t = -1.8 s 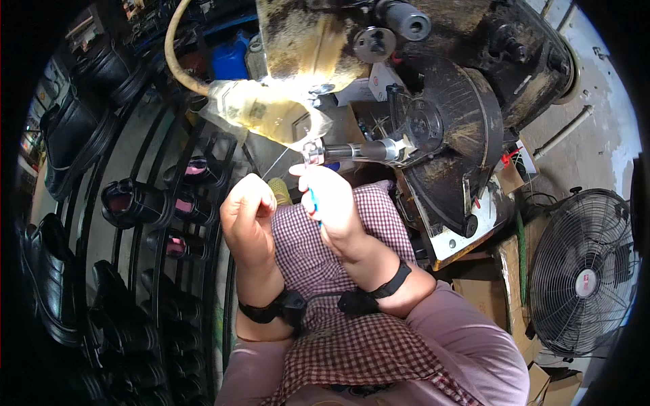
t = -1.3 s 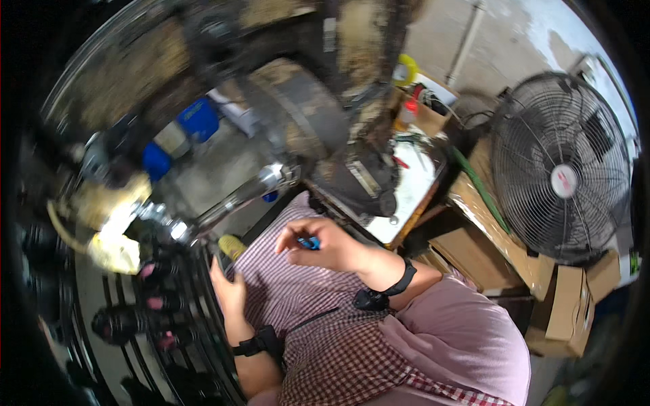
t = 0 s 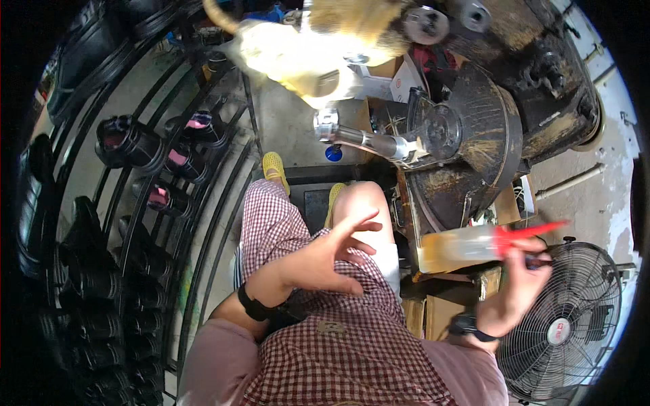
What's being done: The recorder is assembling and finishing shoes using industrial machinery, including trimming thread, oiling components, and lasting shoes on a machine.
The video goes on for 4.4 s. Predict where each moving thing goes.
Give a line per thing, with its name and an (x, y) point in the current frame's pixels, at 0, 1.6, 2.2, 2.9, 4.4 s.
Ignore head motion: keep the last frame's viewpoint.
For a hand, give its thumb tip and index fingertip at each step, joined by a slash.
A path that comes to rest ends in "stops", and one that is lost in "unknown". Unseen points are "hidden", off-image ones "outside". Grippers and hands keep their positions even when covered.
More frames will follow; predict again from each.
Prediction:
blue thread snips: (536, 262) (295, 169) (292, 168) (293, 173) hidden
oil bottle with red nozzle: (472, 247) (227, 141) (219, 138) (227, 148) hidden
left hand: (355, 288)/(366, 216) (200, 162)/(200, 139) (192, 149)/(188, 130) (195, 164)/(197, 150) (202, 175)/(196, 165)
right hand: (503, 246)/(513, 241) (270, 155)/(268, 150) (266, 155)/(259, 156) (267, 158)/(262, 159) (503, 192)/(508, 193)

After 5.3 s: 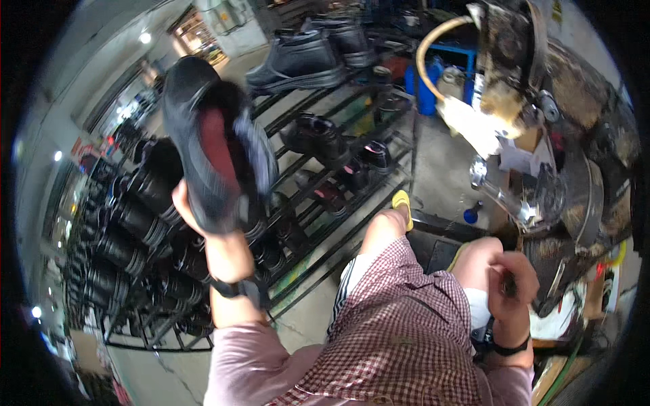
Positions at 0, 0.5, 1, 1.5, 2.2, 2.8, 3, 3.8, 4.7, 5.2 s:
blue thread snips: hidden (487, 234) (506, 213) (507, 226) (522, 195) hidden hidden hidden (509, 220) (510, 222)
black leather shoe: (216, 142) (426, 188) (473, 174) (470, 200) (467, 208) (466, 188) (472, 182) (474, 185) (474, 205) (475, 206)
left hand: (195, 168)/(221, 143) (399, 185)/(393, 165) (437, 168)/(432, 149) (471, 175)/(460, 144) (463, 173)/(462, 152) (451, 171)/(464, 161) (452, 147)/(471, 143) (470, 157)/(477, 148) (468, 155)/(468, 145) (484, 183)/(474, 143)
right hand: (495, 269)/(499, 257) (462, 229)/(477, 200) (488, 197)/(490, 196) (485, 218)/(498, 215) (500, 179)/(506, 196) (508, 157)/(520, 150) (504, 170)/(506, 159) (508, 186)/(508, 183) (507, 214)/(508, 215) (507, 217)/(509, 220)

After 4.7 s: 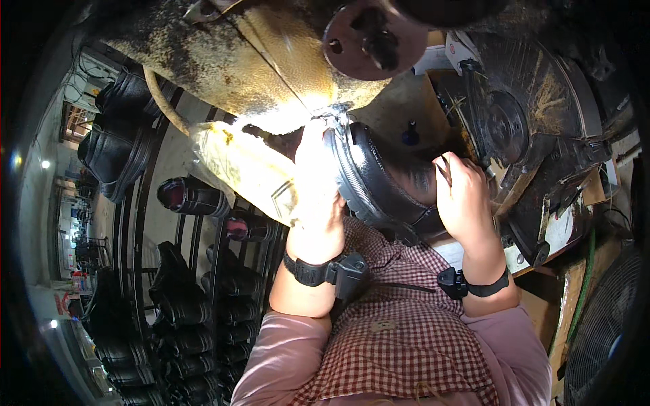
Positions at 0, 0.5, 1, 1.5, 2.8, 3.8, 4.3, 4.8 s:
blue thread snips: (446, 173) (448, 177) (449, 189) (467, 221) (469, 202) hidden hidden hidden
black leather shoe: (386, 183) (388, 189) (390, 196) (397, 215) (378, 163) (269, 207) (267, 251) (282, 259)
left hand: (322, 155)/(329, 121) (362, 201)/(330, 121) (335, 184)/(316, 147) (397, 282)/(350, 210) (312, 147)/(329, 131) (275, 254)/(243, 213) (241, 297)/(264, 237) (251, 303)/(257, 253)
right hand: (439, 168)/(443, 166) (441, 173)/(446, 174) (441, 185)/(442, 175) (453, 205)/(439, 178) (487, 184)/(460, 170) (342, 222)/(348, 215) (335, 295)/(331, 287) (344, 302)/(344, 294)

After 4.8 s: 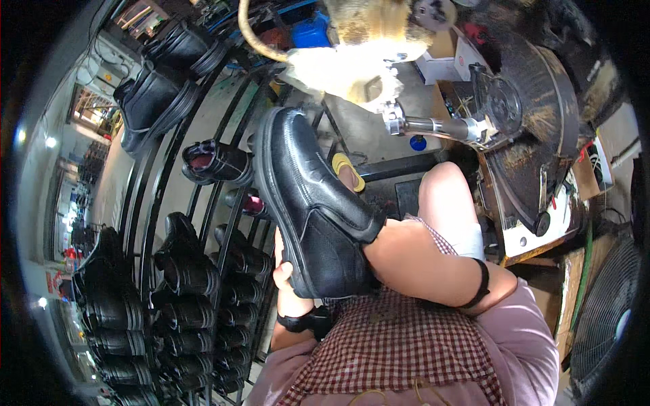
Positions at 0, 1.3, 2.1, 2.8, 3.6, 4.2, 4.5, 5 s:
blue thread snips: hidden (383, 206) (362, 210) hidden hidden hidden hidden (412, 203)
black leather shoe: (315, 208) (308, 280) (261, 289) (287, 305) (114, 235) stops
black leather shoe: (155, 105) (155, 105) (155, 105) (155, 105) (155, 105) (134, 126) (283, 171) (367, 211)
left hand: (275, 257)/(283, 213) (261, 301)/(284, 275) (227, 344)/(236, 310) (238, 392)/(247, 371) (132, 263)/(152, 210) (164, 73)/(156, 97) (381, 219)/(353, 219) (322, 229)/(328, 196)
right hand: (368, 259)/(368, 250) (365, 216)/(387, 187) (369, 223)/(392, 195) (368, 194)/(395, 179) (426, 150)/(428, 155) (417, 217)/(405, 205) (400, 163)/(400, 165) (395, 218)/(412, 213)

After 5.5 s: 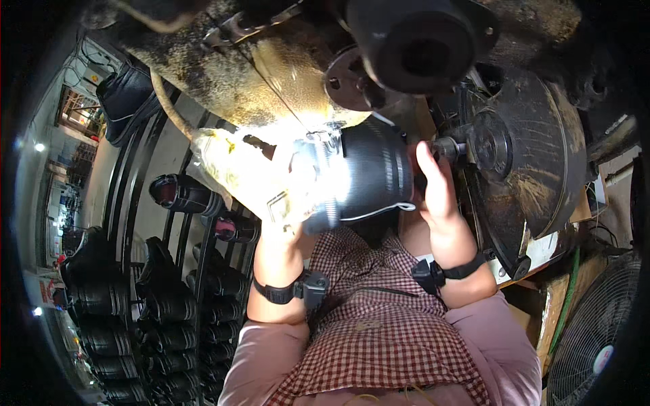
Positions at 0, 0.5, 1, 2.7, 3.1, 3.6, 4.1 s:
blue thread snips: (398, 226) (424, 203) (429, 185) hidden hidden hidden hidden
black leather shoe: (357, 175) (362, 174) (366, 168) (357, 189) (362, 171) (371, 205) (379, 212)
left hand: (293, 185)/(292, 159) (304, 170)/(308, 145) (315, 163)/(325, 142) (355, 245)/(315, 145) (309, 149)/(334, 127) (315, 169)/(326, 147) (364, 233)/(335, 183)
right hand: (416, 155)/(403, 163) (378, 211)/(384, 185) (390, 185)/(396, 164) (405, 151)/(390, 118) (405, 133)/(396, 115) (409, 197)/(410, 178) (424, 199)/(411, 178)

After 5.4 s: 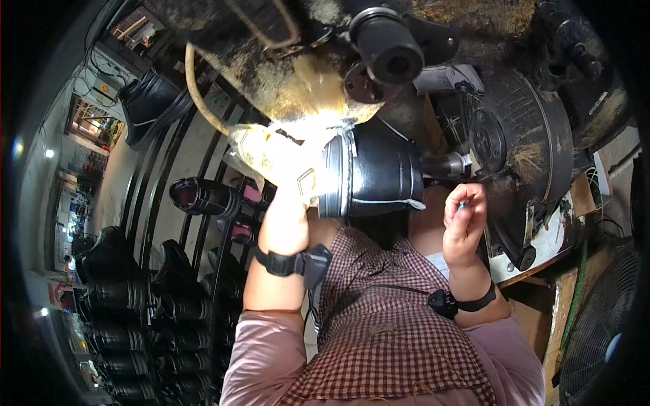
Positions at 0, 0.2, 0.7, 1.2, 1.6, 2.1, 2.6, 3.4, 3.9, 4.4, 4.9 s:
blue thread snips: (462, 206) (440, 211) (340, 247) hidden hidden hidden (379, 243) (378, 234) (435, 144) (427, 203) (435, 183)
black leather shoe: (371, 171) (370, 171) (282, 198) (289, 203) (261, 231) (114, 207) (115, 216) stops
black leather shoe: (152, 107) (152, 107) (152, 107) (152, 107) (152, 107) (152, 107) (131, 123) (328, 244) (356, 187) (370, 173) (373, 172)
left hand: (307, 164)/(321, 143) (318, 154)/(322, 130) (291, 236)/(240, 204) (277, 234)/(244, 202) (231, 267)/(227, 211) (124, 233)/(142, 183) (163, 73)/(146, 77) (279, 264)/(258, 230) (307, 188)/(306, 160) (339, 178)/(328, 140) (343, 172)/(339, 137)
right hand: (458, 203)/(453, 199) (441, 205)/(434, 193) (318, 242)/(327, 239) (350, 213)/(358, 205) (340, 243)/(328, 233) (394, 238)/(384, 194) (366, 250)/(365, 235) (357, 252)/(371, 244) (419, 135)/(406, 152) (388, 216)/(389, 191) (403, 182)/(413, 185)

